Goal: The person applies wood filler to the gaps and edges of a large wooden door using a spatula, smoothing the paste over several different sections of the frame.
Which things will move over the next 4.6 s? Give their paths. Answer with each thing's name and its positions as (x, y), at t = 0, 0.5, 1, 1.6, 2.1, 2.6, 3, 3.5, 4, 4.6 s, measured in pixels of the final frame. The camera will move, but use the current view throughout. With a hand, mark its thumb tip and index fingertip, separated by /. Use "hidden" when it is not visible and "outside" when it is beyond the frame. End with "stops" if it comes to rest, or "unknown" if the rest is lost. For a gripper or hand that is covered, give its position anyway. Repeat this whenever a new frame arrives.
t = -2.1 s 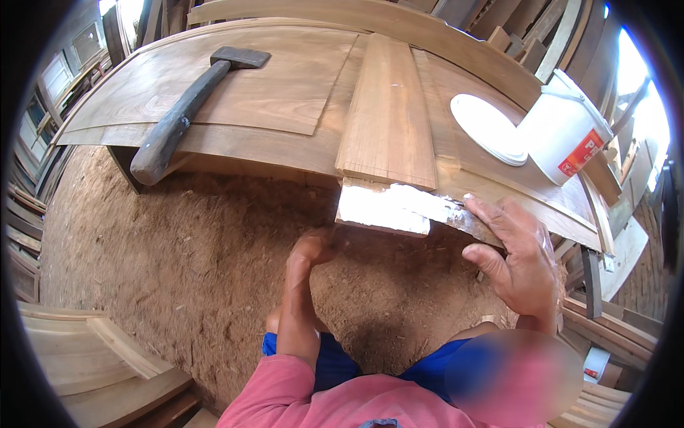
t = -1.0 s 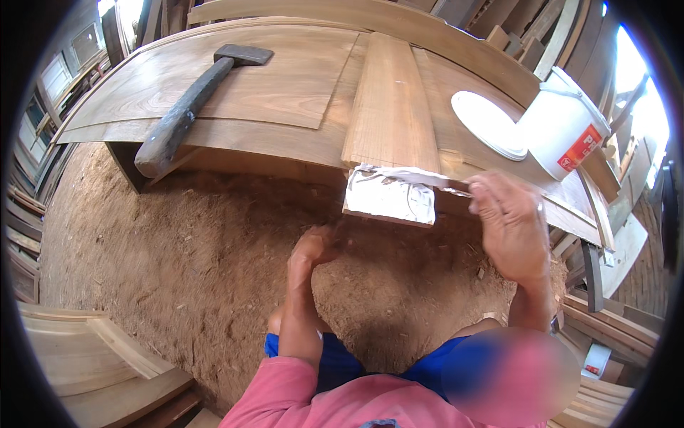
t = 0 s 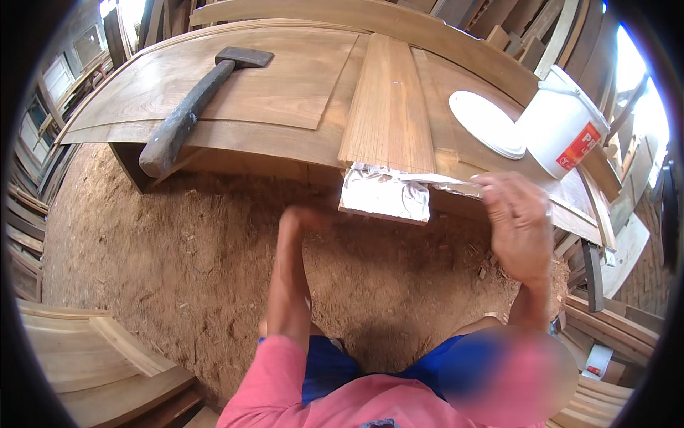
flat metal spatula coated in white paste: (447, 183) (469, 209) (460, 198) (448, 188) (465, 202) (432, 186) (349, 189) (343, 167) (355, 164) (404, 185)
left hand: (345, 225)/(341, 208) (275, 154)/(292, 124) (281, 135)/(290, 116) (285, 112)/(289, 95) (282, 118)/(285, 105) (292, 120)/(290, 104) (290, 123)/(293, 106) (280, 127)/(288, 113) (263, 129)/(276, 118) (268, 123)/(283, 113)
right hand: (491, 186)/(484, 179) (512, 226)/(500, 214) (485, 220)/(484, 204) (472, 218)/(469, 195) (476, 241)/(485, 214) (441, 218)/(460, 200) (357, 226)/(372, 203) (338, 199)/(350, 187) (339, 188)/(353, 175) (397, 219)/(406, 207)

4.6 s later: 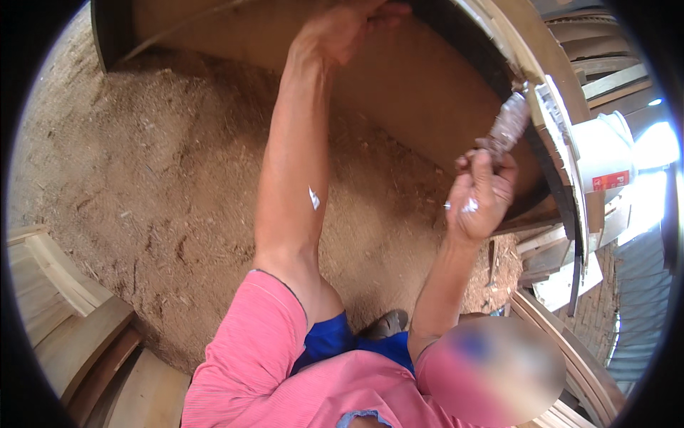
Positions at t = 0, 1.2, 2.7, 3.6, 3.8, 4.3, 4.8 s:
flat metal spatula coated in white paste: (507, 127) hidden (647, 183) (567, 165) (563, 154) (562, 173) (541, 161)
left hand: outside (333, 65)/(331, 59) (343, 40)/(343, 27) (467, 2)/(468, 4) (468, 2)/(468, 3) (471, 8)/(467, 4) (464, 11)/(460, 2)
right hand: (484, 158)/(498, 151) (626, 156)/(626, 158) (650, 220)/(648, 201) (576, 197)/(578, 179) (568, 193)/(573, 174) (567, 209)/(562, 182) (521, 193)/(546, 190)

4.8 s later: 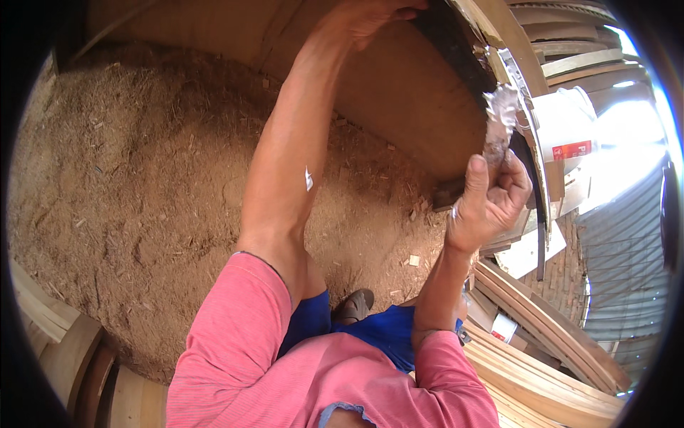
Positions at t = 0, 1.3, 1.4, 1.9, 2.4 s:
flat metal spatula coated in white paste: (499, 126) (511, 122) (525, 136) (498, 117) (525, 143)
right hand: (480, 158)/(506, 155) (502, 158)/(521, 148) (522, 168)/(530, 154) (492, 154)/(514, 143) (514, 166)/(528, 161)

